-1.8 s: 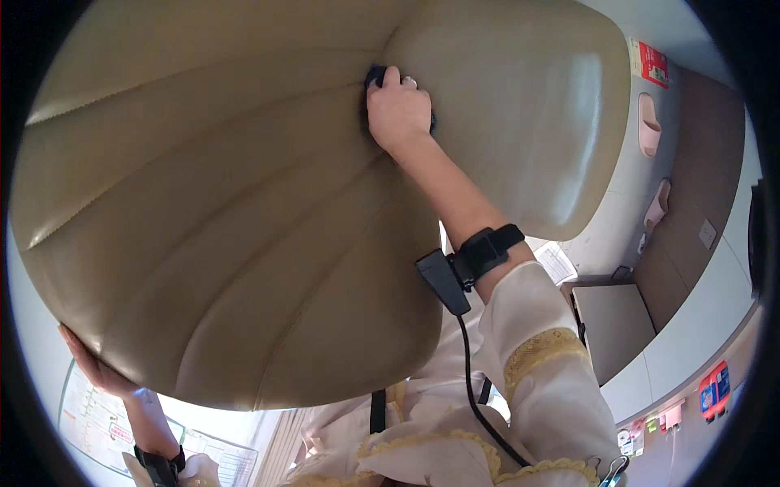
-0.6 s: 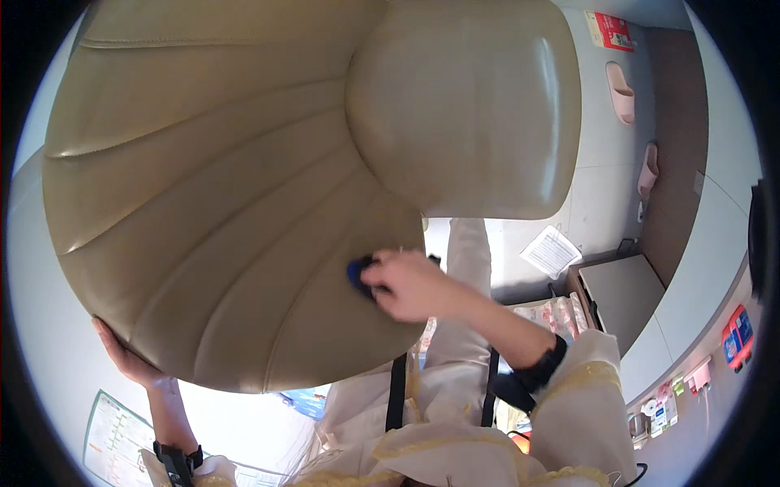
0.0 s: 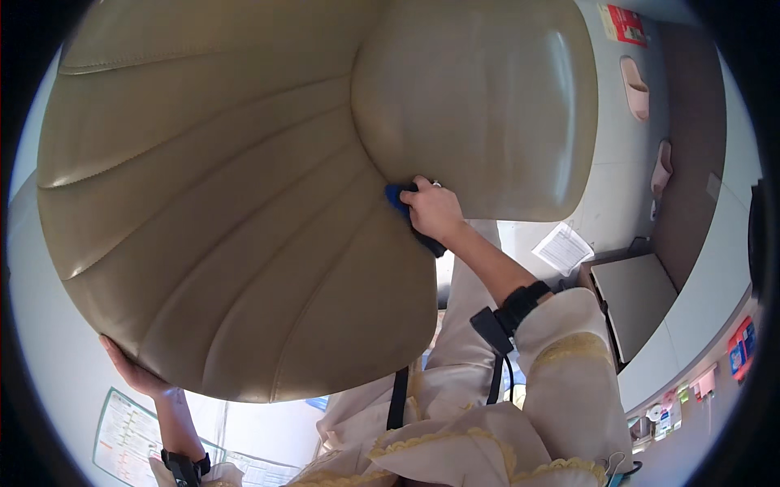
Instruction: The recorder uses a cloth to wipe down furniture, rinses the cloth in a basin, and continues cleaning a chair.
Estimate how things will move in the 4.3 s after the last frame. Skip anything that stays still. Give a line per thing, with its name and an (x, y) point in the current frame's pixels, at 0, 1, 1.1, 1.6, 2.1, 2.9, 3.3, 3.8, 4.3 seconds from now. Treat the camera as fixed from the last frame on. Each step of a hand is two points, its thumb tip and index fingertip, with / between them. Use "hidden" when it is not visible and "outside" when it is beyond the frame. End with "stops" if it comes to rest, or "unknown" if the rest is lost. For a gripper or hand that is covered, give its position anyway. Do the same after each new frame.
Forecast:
dark blue cleaning cloth: (408, 209) (428, 333) (443, 364) (421, 216) (434, 313) (428, 331) (430, 287) (424, 291) (420, 343)
right hand: (414, 209)/(404, 200) (434, 340)/(420, 333) (448, 351)/(435, 344) (419, 222)/(423, 215) (440, 325)/(433, 316) (439, 352)/(433, 337) (446, 309)/(433, 297) (439, 311)/(441, 302) (434, 370)/(436, 361)

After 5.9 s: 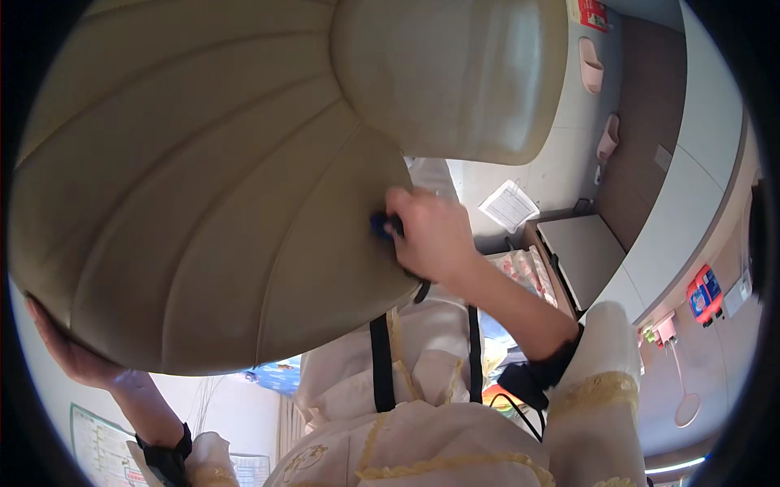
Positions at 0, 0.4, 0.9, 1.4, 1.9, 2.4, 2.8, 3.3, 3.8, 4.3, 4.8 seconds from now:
dark blue cleaning cloth: (390, 228) (413, 256) (394, 197) (407, 268) (409, 190) (393, 231) (389, 149) (392, 306) (368, 241) (382, 229) (365, 209)
left hand: (49, 329)/(31, 290) (42, 307)/(39, 268) (35, 328)/(32, 286) (40, 315)/(40, 271) (36, 314)/(33, 273) (41, 322)/(36, 282) (39, 329)/(33, 288) (37, 292)/(44, 247) (38, 302)/(39, 257) (35, 298)/(40, 252) (36, 304)/(41, 261)
right hand: (396, 226)/(400, 213) (410, 256)/(408, 240) (399, 188)/(395, 177) (412, 275)/(411, 260) (408, 187)/(404, 172) (403, 226)/(398, 216) (396, 145)/(394, 137) (396, 312)/(395, 297) (376, 231)/(374, 215) (376, 228)/(374, 213) (383, 205)/(374, 190)

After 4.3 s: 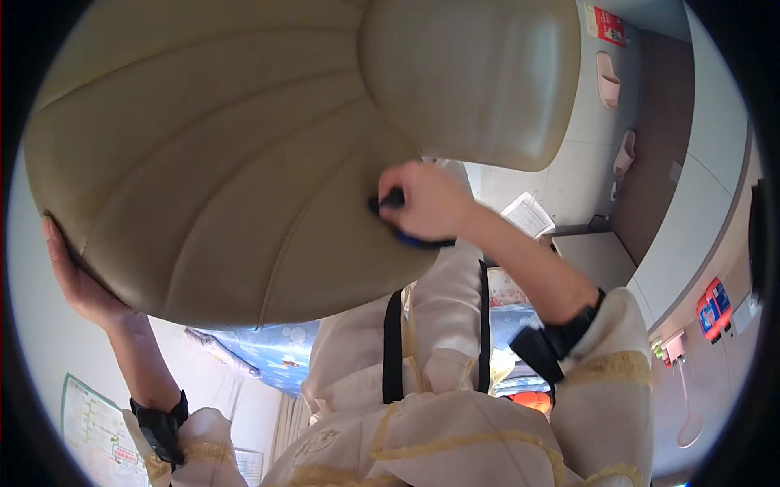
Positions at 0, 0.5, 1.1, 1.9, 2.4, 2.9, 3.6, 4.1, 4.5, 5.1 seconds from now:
dark blue cleaning cloth: (395, 217) (380, 198) (388, 243) (340, 297) (463, 238) (329, 287) (404, 153) (349, 291) (365, 229) (392, 144)
left hand: (49, 242)/(61, 204) (49, 247)/(60, 212) (48, 233)/(60, 197) (51, 229)/(67, 187) (45, 222)/(63, 182) (54, 224)/(72, 174) (75, 261)/(47, 227) (63, 232)/(78, 183) (111, 262)/(54, 237) (74, 272)/(46, 246)
right hand: (389, 216)/(388, 202) (397, 195)/(390, 181) (389, 255)/(382, 240) (348, 319)/(343, 297) (466, 237)/(464, 224) (350, 301)/(342, 286) (400, 149)/(406, 136) (360, 301)/(355, 279) (380, 226)/(369, 198) (400, 137)/(397, 125)

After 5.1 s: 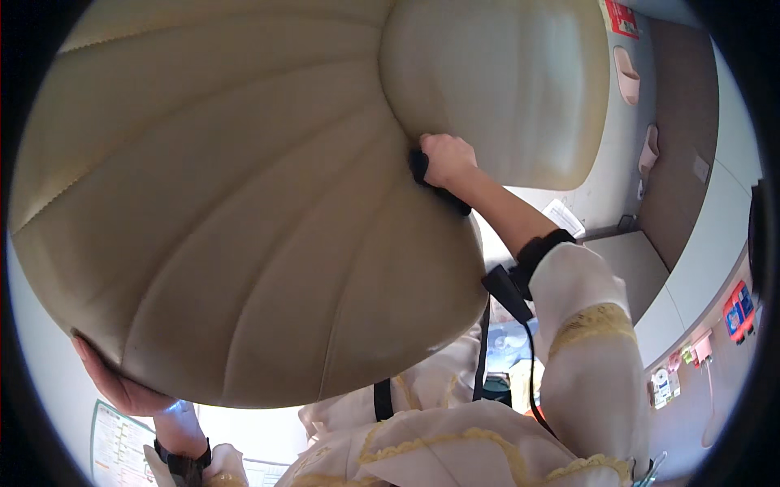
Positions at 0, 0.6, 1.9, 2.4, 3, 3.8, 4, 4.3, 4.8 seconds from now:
dark blue cleaning cloth: (425, 175) (417, 337) (348, 370) (400, 195) (338, 367) (422, 176) (391, 229) (371, 361) (409, 215)
left hand: (111, 356)/(74, 332) (99, 348)/(86, 304) (85, 324)/(90, 269) (117, 367)/(78, 329) (86, 310)/(101, 252) (106, 349)/(78, 313) (84, 328)/(95, 271) (88, 328)/(95, 271) (127, 378)/(89, 342)
right hand: (433, 168)/(428, 154) (438, 343)/(424, 324) (372, 378)/(360, 357) (416, 195)/(411, 183) (363, 367)/(360, 345) (432, 165)/(429, 153) (411, 239)/(402, 223) (396, 369)/(386, 346) (421, 202)/(416, 185)

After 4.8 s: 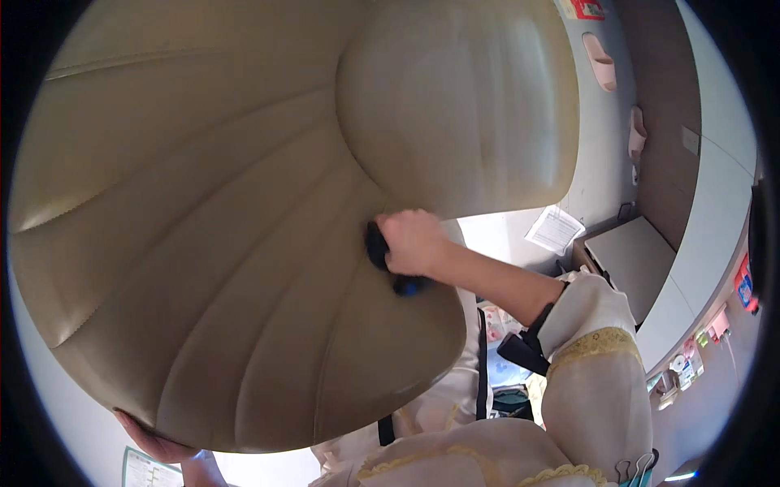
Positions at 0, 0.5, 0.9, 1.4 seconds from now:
dark blue cleaning cloth: (388, 259) (393, 213) (427, 221) (486, 223)
left hand: (155, 429)/(118, 402) (110, 412)/(91, 381) (102, 386)/(106, 346) (101, 391)/(101, 351)
right hand: (398, 244)/(391, 228) (399, 204)/(398, 194) (433, 212)/(429, 203) (487, 214)/(485, 205)

